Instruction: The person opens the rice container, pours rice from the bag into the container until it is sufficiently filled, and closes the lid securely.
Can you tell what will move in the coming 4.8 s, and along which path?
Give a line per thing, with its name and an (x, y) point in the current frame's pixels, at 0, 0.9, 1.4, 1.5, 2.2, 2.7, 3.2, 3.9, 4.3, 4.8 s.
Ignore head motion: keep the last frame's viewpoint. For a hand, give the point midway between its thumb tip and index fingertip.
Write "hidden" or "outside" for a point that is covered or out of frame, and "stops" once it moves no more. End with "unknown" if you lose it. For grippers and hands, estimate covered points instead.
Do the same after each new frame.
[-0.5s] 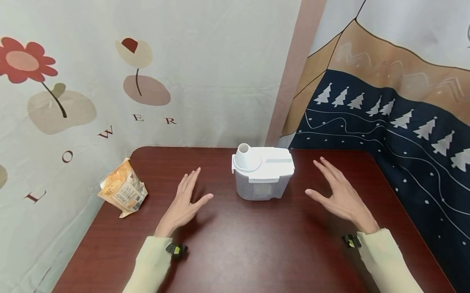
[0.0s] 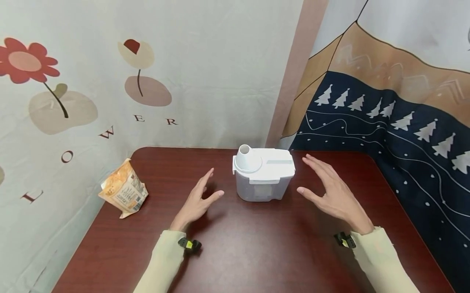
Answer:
left hand: (211, 181) (232, 178) (239, 181) stops
right hand: (295, 175) (268, 179) (259, 181) (258, 181) (258, 180) (259, 178) stops

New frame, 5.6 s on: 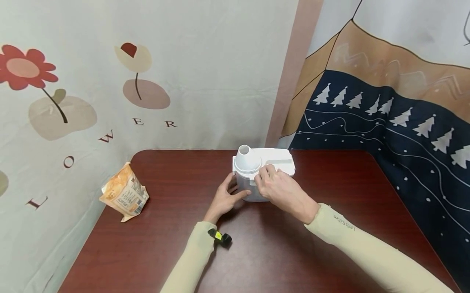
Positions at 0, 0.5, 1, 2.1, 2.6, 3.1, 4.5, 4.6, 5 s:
right hand: (258, 176) (260, 179) (261, 181) (267, 177) (277, 160) (279, 160) (276, 173) stops

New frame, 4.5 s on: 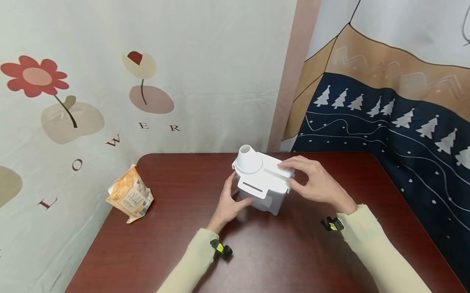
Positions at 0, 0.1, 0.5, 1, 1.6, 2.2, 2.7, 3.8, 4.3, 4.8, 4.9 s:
right hand: (276, 174) (277, 175) (277, 177) (273, 182) (268, 184) (267, 183) (263, 186) (260, 186) (259, 186) (257, 187) (255, 188)

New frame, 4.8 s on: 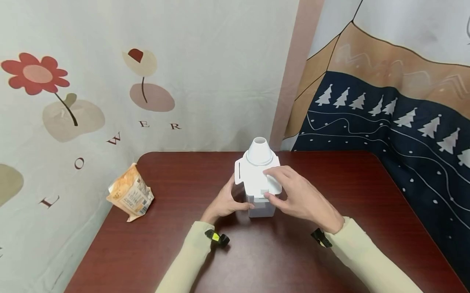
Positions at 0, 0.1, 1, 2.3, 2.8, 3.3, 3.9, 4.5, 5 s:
right hand: (258, 186) (257, 187) (253, 194) (256, 192) (255, 195) (255, 197) (255, 188) (264, 185) (261, 186)

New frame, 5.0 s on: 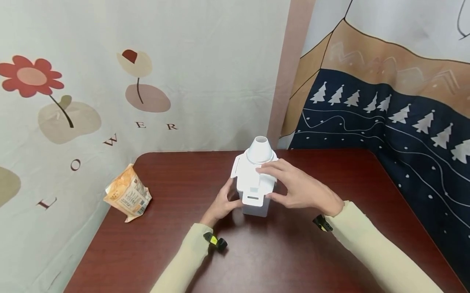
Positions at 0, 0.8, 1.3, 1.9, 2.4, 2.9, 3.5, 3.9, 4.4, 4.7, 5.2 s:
right hand: (257, 185) (259, 187) (260, 191) (253, 194) (255, 192) (264, 173) (270, 152) (270, 154) (271, 156) (272, 157) (274, 160)

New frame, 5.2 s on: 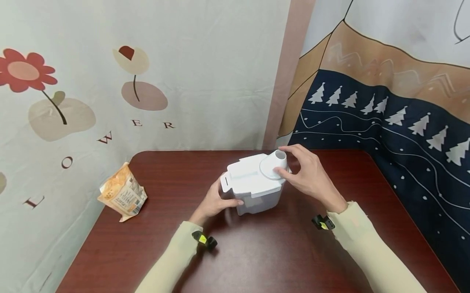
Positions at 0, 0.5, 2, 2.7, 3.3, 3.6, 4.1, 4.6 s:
right hand: (272, 160) (272, 160) (272, 162) (261, 172) (249, 187) (246, 191) stops

